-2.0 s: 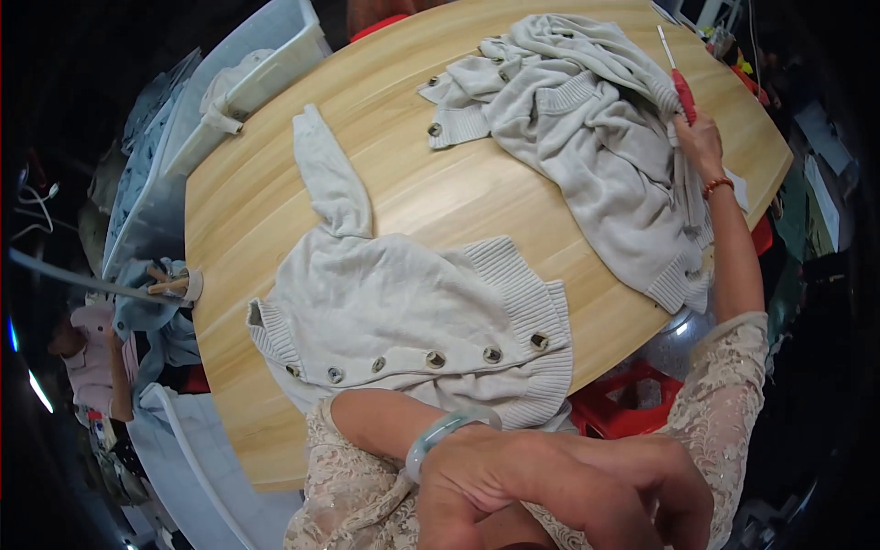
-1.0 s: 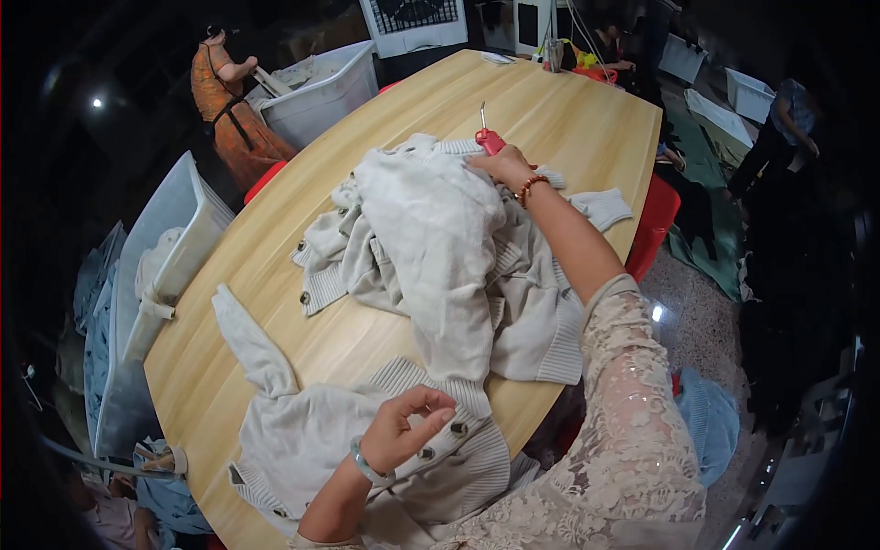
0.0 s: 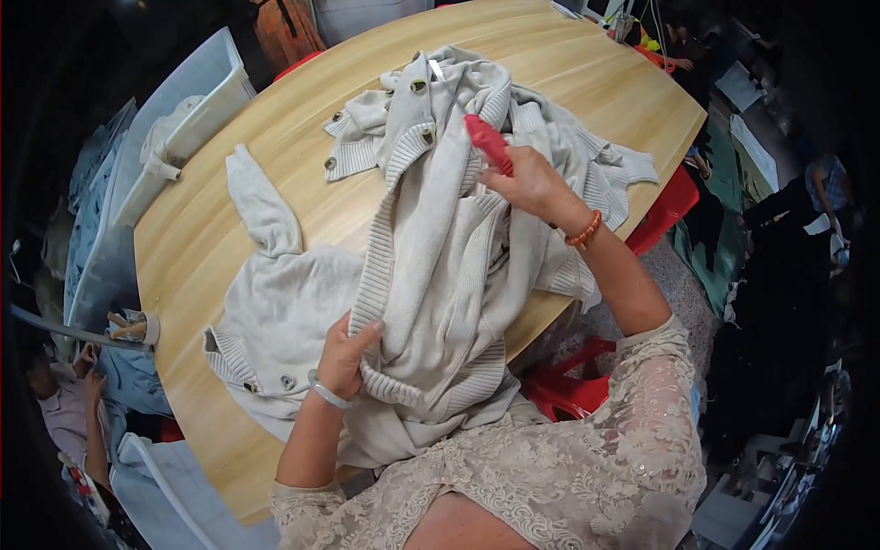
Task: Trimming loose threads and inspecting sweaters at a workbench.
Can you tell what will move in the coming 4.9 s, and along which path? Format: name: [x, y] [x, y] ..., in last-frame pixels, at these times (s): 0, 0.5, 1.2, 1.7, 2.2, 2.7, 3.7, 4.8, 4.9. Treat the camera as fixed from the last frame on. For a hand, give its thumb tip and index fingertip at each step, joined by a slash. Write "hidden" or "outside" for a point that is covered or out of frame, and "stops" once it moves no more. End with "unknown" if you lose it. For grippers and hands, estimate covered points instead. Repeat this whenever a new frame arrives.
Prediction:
red long-nozzle lighter: [478, 133] [468, 191] [486, 280] [521, 316] [533, 264] [569, 291] [553, 319] [404, 297] [385, 299]
light grey buttoned cardigan: [437, 241] [356, 252] [318, 322] [319, 333] [329, 327] [335, 316] [324, 326] [301, 327] [294, 338]
left hand: [378, 322]/[383, 306] [153, 315]/[161, 289] [301, 426]/[276, 387] [262, 430]/[267, 409] [237, 377]/[228, 364] [490, 366]/[497, 322] [503, 364]/[505, 318] [377, 362]/[344, 321] [369, 370]/[333, 330]
right hand: [481, 179]/[499, 175] [502, 238]/[494, 209] [502, 311]/[500, 301] [532, 339]/[525, 322] [555, 277]/[563, 270] [592, 306]/[588, 289] [573, 339]/[572, 317] [429, 317]/[411, 298] [412, 315]/[398, 294]

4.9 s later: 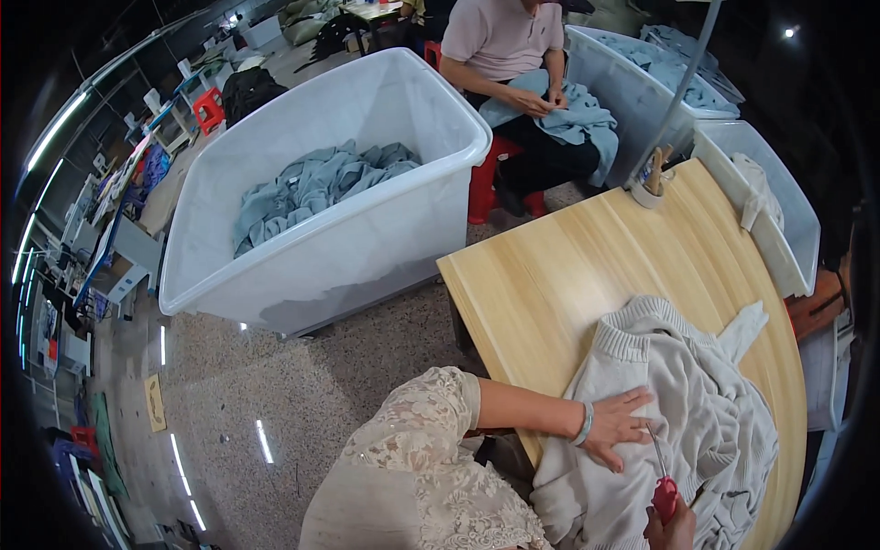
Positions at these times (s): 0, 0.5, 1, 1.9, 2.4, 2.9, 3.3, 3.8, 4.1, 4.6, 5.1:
red long-nozzle lighter: [665, 491] [637, 453] [625, 530] [774, 445] outside [683, 508] [754, 531] [638, 547] [608, 546] [589, 480] [573, 514]
light grey buttoned cardigan: [667, 419] [638, 409] [653, 417] [653, 412] [650, 456] [627, 442] [675, 448] [629, 457] [637, 457] [629, 433] [624, 447]
left hand: [616, 473]/[647, 436] [604, 358]/[626, 327] [604, 465]/[641, 442] [685, 318]/[707, 300] [632, 363]/[672, 335] [657, 323]/[670, 312] [702, 259]/[722, 246] [565, 343]/[584, 342] [579, 377]/[594, 366] [583, 373]/[598, 367] [579, 419]/[592, 419]
right hand: [653, 515]/[663, 498] [627, 477]/[641, 465] outside/[626, 546] [756, 461]/[757, 463] outside [647, 533]/[657, 532] [718, 549]/outside outside outside [583, 509]/[600, 493] [564, 540]/[582, 531]

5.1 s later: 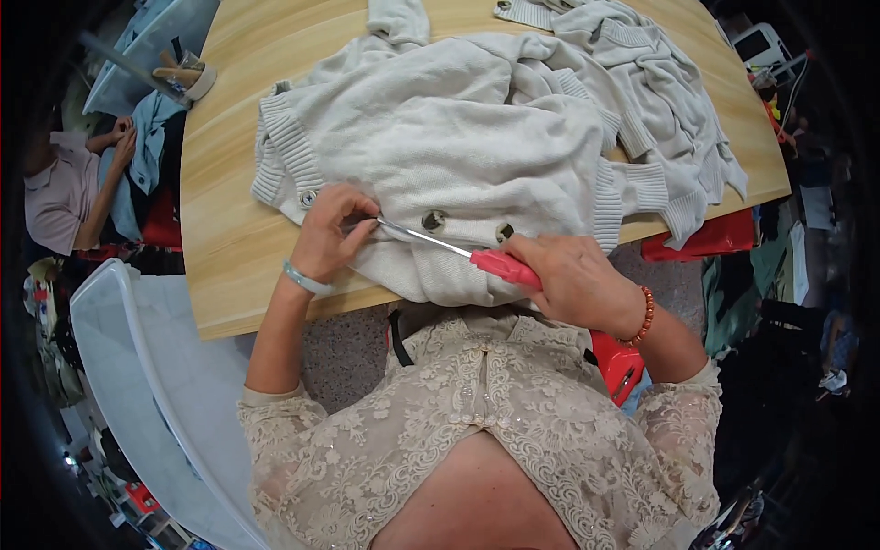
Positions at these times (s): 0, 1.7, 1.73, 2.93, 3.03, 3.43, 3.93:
red long-nozzle lighter: [487, 261] [613, 315] [620, 310] [667, 261] [675, 257] [689, 204] [710, 127]
light grey buttoned cardigan: [447, 158] [456, 155] [458, 156] [476, 162] stops
light grey buttoned cardigan: [653, 96] [653, 96] [653, 96] [650, 95] [645, 95] [653, 92] [678, 54]
left hand: [369, 222]/[371, 207] [534, 255]/[542, 241] [541, 254]/[551, 239] [609, 58]/[608, 30] [598, 48]/[599, 25] outside unknown
right hand: [525, 279]/[520, 254] [631, 338]/[629, 312] [635, 336]/[634, 310] [667, 274]/[672, 272] [670, 266]/[674, 269] [672, 222]/[681, 219] [694, 149]/[702, 148]

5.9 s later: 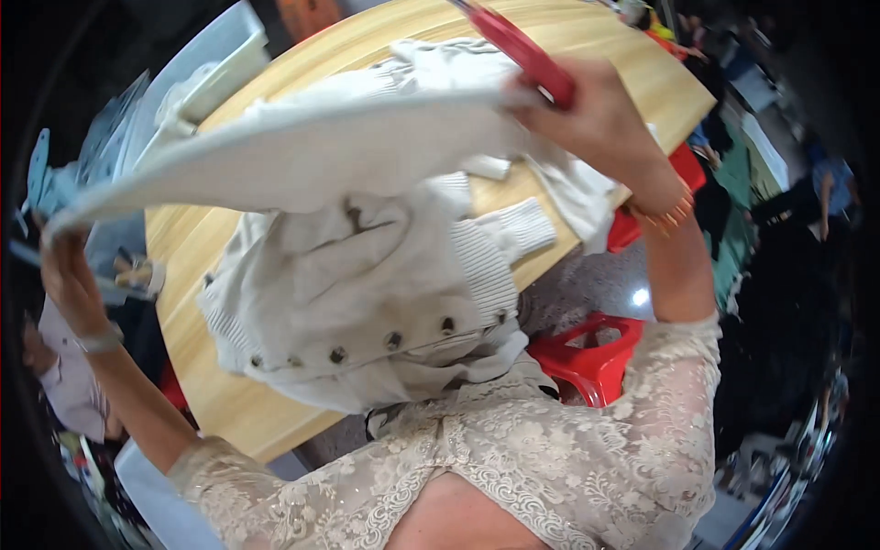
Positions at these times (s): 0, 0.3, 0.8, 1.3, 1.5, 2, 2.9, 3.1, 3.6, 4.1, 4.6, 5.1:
red long-nozzle lighter: [506, 39] [495, 188] [547, 170] [566, 255] [477, 280] [557, 249] [336, 322] [275, 336] [340, 312] [350, 275] [374, 59] [337, 74]
light grey buttoned cardigan: [357, 158] [325, 246] [345, 231] [346, 232] [329, 240] [325, 242] [311, 242] [316, 235] [314, 231] [328, 226] [333, 235] [339, 240]
left hand: [50, 250]/[57, 225] [198, 361]/[207, 362] [374, 297]/[375, 264] [478, 297]/[481, 243] [481, 296]/[482, 242] [486, 293]/[486, 238] [231, 308]/[228, 294] [222, 311]/[217, 296] [245, 311]/[231, 296] [233, 346]/[232, 342] [230, 218]/[231, 229] [250, 213]/[246, 211]
right hand: [508, 111]/[516, 100] [516, 228]/[509, 221] [569, 188]/[561, 162] [583, 268]/[575, 254] [510, 283]/[499, 266] [575, 268]/[575, 253] [370, 318]/[355, 307] [311, 329]/[308, 319] [374, 312]/[374, 300] [385, 281]/[379, 269] [376, 82]/[398, 91] [357, 92]/[366, 88]

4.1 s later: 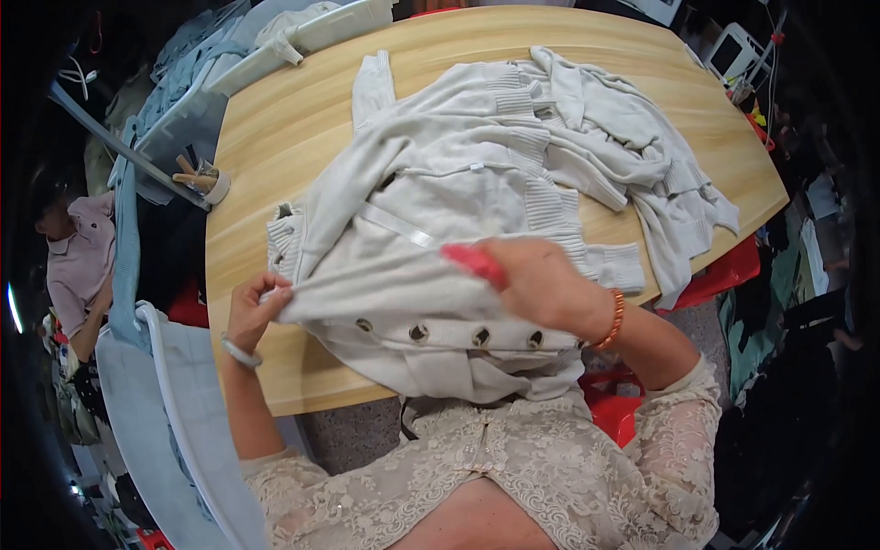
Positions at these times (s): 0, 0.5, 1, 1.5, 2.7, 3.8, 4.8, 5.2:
red long-nozzle lighter: [461, 256] [524, 57] [479, 56] [620, 198] [599, 79] [627, 98] [564, 113] [551, 87]
light grey buttoned cardigan: [433, 199] [429, 215] [427, 221] [455, 213] [446, 215] [465, 202] [467, 231] [465, 229]
left hand: [288, 285]/[288, 281] [323, 154]/[318, 167] [342, 158]/[338, 155] [352, 142]/[344, 133] [344, 118]/[335, 114] [385, 139]/[376, 160] [346, 202]/[338, 174] [336, 159]/[337, 147]
right hand: [495, 274]/[492, 260] [521, 79]/[537, 96] [495, 81]/[503, 80] [625, 213]/[631, 217] [600, 100]/[606, 100] [628, 127]/[627, 129] [579, 156]/[581, 143] [577, 124]/[572, 108]

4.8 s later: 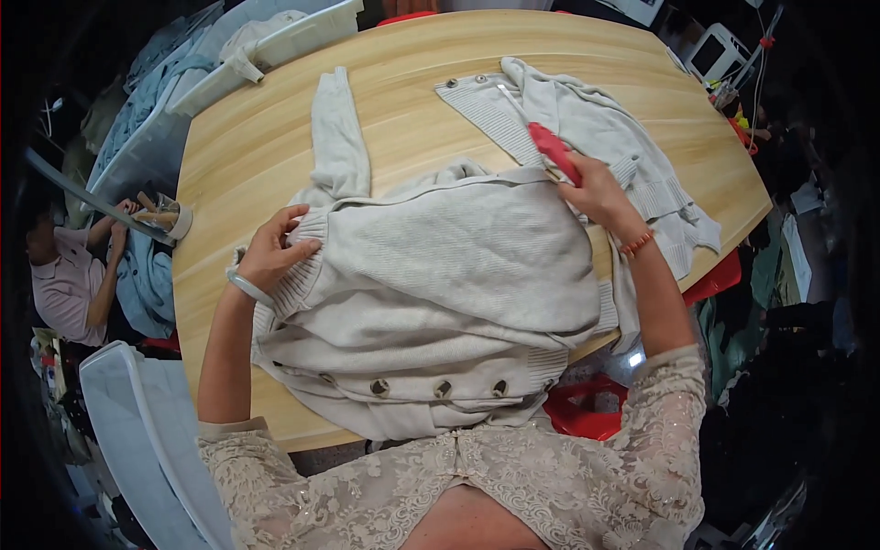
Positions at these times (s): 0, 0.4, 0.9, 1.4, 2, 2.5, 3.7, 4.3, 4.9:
red long-nozzle lighter: [543, 139] [530, 109] [582, 341] [575, 359] [475, 418] [517, 429] [549, 453] [571, 447] [576, 444]
light grey buttoned cardigan: [440, 261] [438, 258] [431, 295] [428, 296] [430, 287] [430, 287] [417, 285] stops
left hand: [311, 243]/[304, 210] [300, 196]/[300, 183] [273, 374]/[277, 367] [343, 388]/[337, 366] [352, 393]/[335, 375] [418, 412]/[411, 399] [469, 409]/[469, 407] [501, 401]/[505, 382] [494, 414]/[506, 389]
right hand: [558, 186]/[560, 170] [557, 149]/[552, 131] [603, 366]/[607, 344] [581, 372]/[579, 348] [499, 429]/[485, 410] [538, 443]/[526, 425] [574, 474]/[574, 455] [589, 463]/[592, 452] [593, 460]/[595, 448]

